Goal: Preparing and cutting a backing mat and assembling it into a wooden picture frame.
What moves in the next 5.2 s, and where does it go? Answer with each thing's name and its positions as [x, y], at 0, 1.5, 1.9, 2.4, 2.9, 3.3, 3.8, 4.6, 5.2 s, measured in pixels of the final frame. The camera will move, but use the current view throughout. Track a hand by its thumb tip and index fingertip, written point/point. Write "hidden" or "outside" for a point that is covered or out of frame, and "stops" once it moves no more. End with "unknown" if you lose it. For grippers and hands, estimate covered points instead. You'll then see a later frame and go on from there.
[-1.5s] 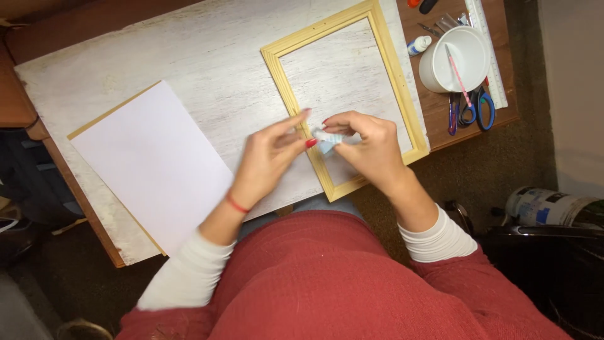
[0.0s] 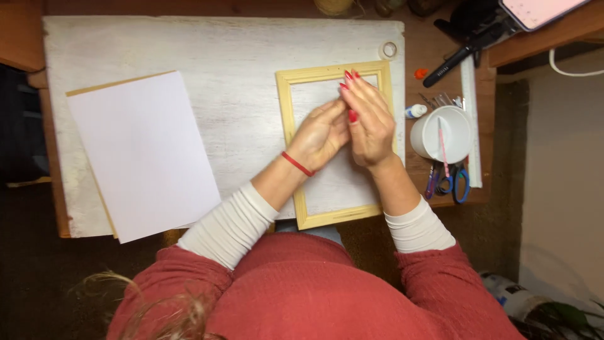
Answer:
white paper sheet: [144, 154] [145, 157] [127, 159] [135, 161] [143, 152] [156, 139] [178, 60] [174, 62] [171, 65]
tan backing board: [121, 82] [40, 183] [33, 106] [15, 109] outside outside outside [60, 145] [43, 133]
left hand: [339, 102]/[352, 97] [150, 232]/[147, 201] [125, 227]/[133, 209] [117, 231]/[120, 213] [135, 244]/[112, 218] [87, 199]/[77, 183] [49, 131]/[47, 116] [66, 143]/[69, 134] [102, 164]/[81, 137]

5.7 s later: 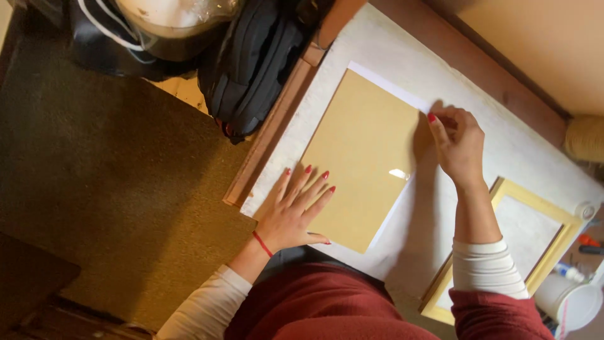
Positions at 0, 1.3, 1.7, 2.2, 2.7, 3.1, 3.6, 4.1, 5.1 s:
tan backing board: [359, 159] [364, 146] [363, 145] [364, 147] [363, 144] [363, 142] [366, 140] [354, 150] [358, 145]
left hand: [328, 243]/[332, 187] [336, 228]/[332, 186] [334, 227]/[331, 187] [334, 228]/[330, 190] [329, 227]/[326, 203] [338, 245]/[330, 208] [340, 250]/[329, 207] [335, 246]/[328, 207] [335, 240]/[329, 202]
right hand: [432, 120]/[437, 114] [431, 107]/[437, 106] [431, 105]/[437, 105] [431, 103]/[436, 103] [439, 104]/[437, 100] [435, 99]/[436, 98] [443, 99]/[445, 97] [430, 101]/[431, 105] [439, 104]/[441, 108]

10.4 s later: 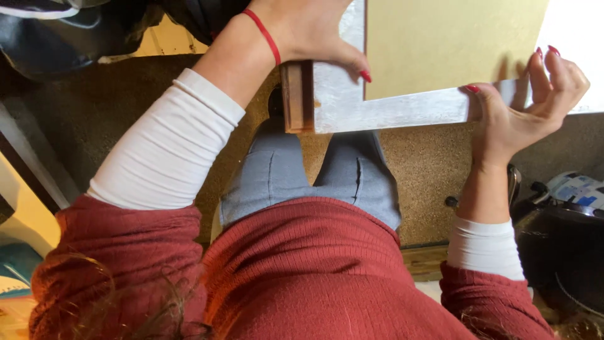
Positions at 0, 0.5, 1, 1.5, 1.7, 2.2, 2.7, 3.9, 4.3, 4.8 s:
tan backing board: [448, 33] [444, 33] [444, 29] outside outside stops
right hand: [474, 80]/[544, 54] [463, 92]/[536, 63] [458, 82]/[530, 60] [468, 88]/[532, 65] [477, 99]/[548, 57] [495, 80]/[530, 49] [515, 69]/[541, 40] outside outside outside

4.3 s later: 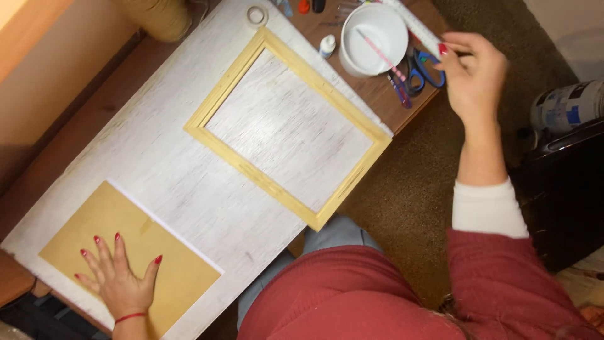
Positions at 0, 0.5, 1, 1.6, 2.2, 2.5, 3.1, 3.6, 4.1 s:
red-handled craft knife: hidden [387, 2] hidden hidden [342, 31] [255, 200] [111, 206] [100, 202] [99, 202]
left hand: [160, 257]/[118, 235] [162, 257]/[118, 236] [161, 262]/[116, 241] [163, 254]/[117, 234] [167, 253]/[123, 232] [158, 265]/[111, 243] [149, 260]/[92, 211] [153, 255]/[96, 205] [152, 255]/[95, 205]
right hand: [447, 52]/[446, 35] [401, 39]/[397, 27] [364, 11]/[364, 7] [354, 18]/[351, 7] [354, 36]/[344, 33] [253, 202]/[241, 194] [116, 217]/[103, 207] [107, 214]/[90, 202] [106, 213]/[93, 204]

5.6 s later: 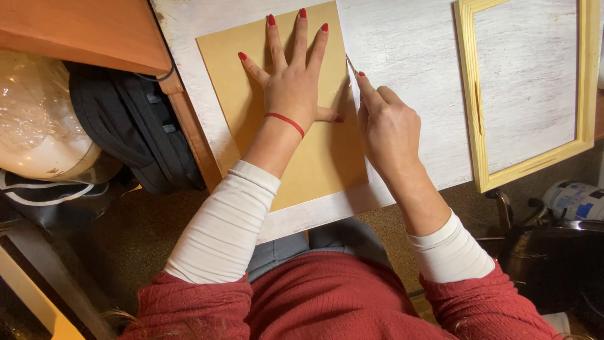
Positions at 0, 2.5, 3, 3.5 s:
red-handled craft knife: [357, 75] [386, 205] [367, 160] [422, 173]
thin white paper strip: hidden [371, 130] [367, 89] [417, 116]
left hand: [334, 124]/[325, 26] [338, 110]/[304, 82] [338, 123]/[329, 29] [343, 121]/[310, 99]
right hand: [365, 99]/[362, 74] [392, 230]/[392, 206] [379, 163]/[378, 159] [422, 175]/[420, 173]

